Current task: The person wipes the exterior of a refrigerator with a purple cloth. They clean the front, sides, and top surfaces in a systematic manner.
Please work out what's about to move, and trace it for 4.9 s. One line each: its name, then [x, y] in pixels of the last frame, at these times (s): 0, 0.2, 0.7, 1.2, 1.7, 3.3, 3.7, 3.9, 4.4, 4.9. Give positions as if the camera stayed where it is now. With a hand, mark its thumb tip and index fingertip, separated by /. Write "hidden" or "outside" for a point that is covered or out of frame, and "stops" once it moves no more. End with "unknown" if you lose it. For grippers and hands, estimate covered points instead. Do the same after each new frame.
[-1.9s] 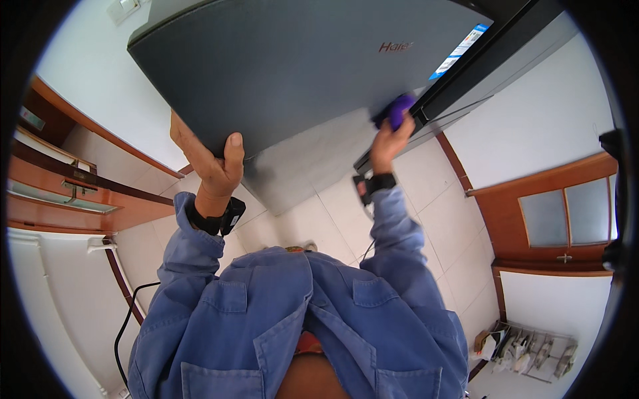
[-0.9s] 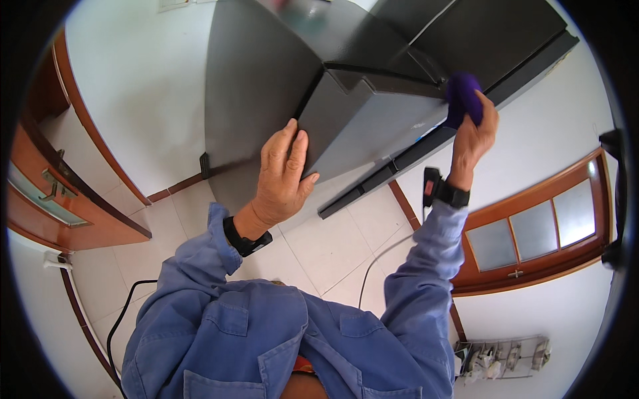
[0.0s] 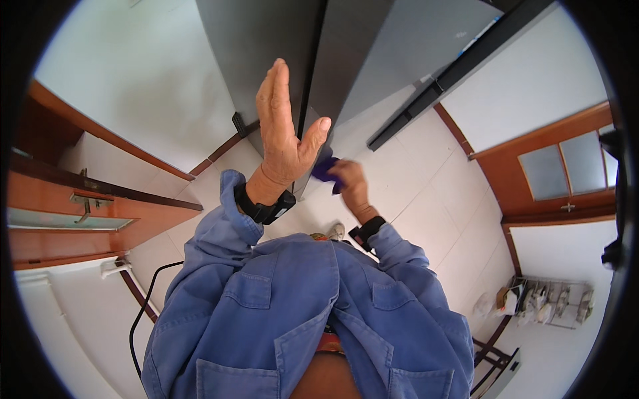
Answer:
purple cloth: [329, 172] [403, 114] [391, 124] [382, 123] [418, 95] [497, 0] outside [509, 23] [519, 16] hidden
left hand: [328, 117]/[285, 67] [345, 122]/[297, 68] [343, 117]/[311, 72] [332, 122]/[302, 83] [419, 152]/[432, 131] [413, 110]/[415, 102] [412, 112]/[416, 103] [408, 115]/[414, 105] [427, 116]/[433, 107] [440, 108]/[446, 100]
right hand: [343, 176]/[336, 166] [397, 133]/[410, 118] [387, 126]/[402, 117] [385, 122]/[397, 113] [417, 99]/[425, 87] [502, 8]/outside [497, 11]/outside [511, 34]/[508, 18] [511, 28]/[509, 17] unknown

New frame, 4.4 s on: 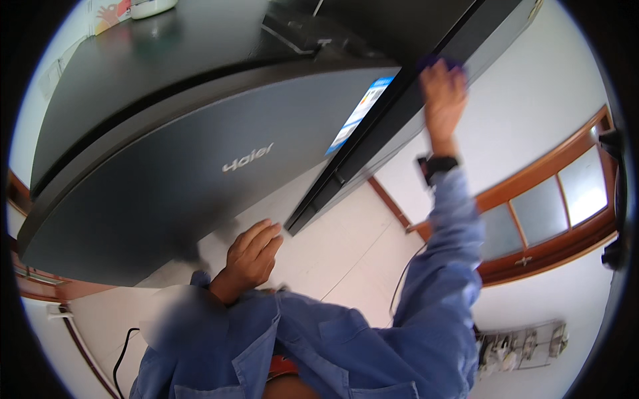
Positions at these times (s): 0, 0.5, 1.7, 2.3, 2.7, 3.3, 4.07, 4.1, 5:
purple cloth: [442, 68] [508, 30] [483, 13] [478, 57] [489, 33] [523, 7] [506, 40] [503, 42] [450, 82]
left hand: [268, 248]/[276, 238] [293, 233]/[301, 223] [304, 226]/[311, 216] [315, 242]/[322, 232] [307, 231]/[313, 222] [335, 210]/[340, 201] [357, 208]/[362, 199] [357, 209]/[362, 200] [358, 221]/[362, 210]
right hand: [429, 89]/[425, 73] [522, 49]/[524, 31] [487, 26]/[480, 7] [482, 65]/[492, 57] [477, 45]/[497, 33] [521, 13]/[527, 5] [506, 33]/[509, 29] [502, 37]/[505, 33] [446, 89]/[460, 74]

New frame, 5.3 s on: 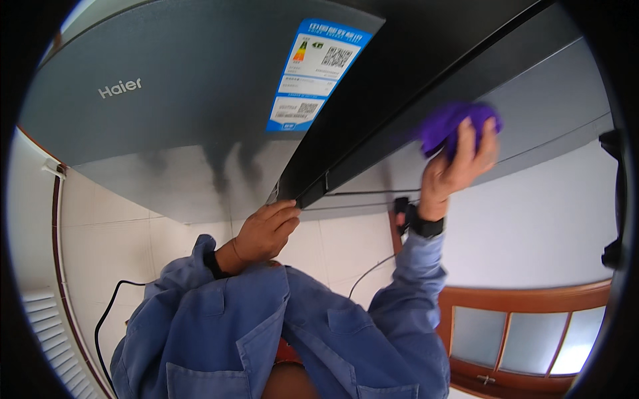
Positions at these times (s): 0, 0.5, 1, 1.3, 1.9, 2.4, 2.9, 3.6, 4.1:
purple cloth: [456, 127] [379, 159] [443, 179] [458, 176] [371, 175] [329, 212] [393, 181] [378, 200] [368, 200]
left hand: [286, 230]/[296, 219] [276, 224]/[287, 215] [287, 235]/[300, 227] [298, 241]/[312, 231] [297, 248]/[307, 238] [281, 245]/[289, 234] [301, 254]/[311, 245] [331, 251]/[339, 243] [321, 248]/[329, 239]
right hand: [451, 142]/[458, 117] [382, 167]/[378, 152] [441, 176]/[449, 175] [459, 173]/[463, 171] [364, 182]/[360, 171] [338, 215]/[335, 205] [390, 183]/[405, 178] [385, 203]/[391, 197] [365, 199]/[372, 195]

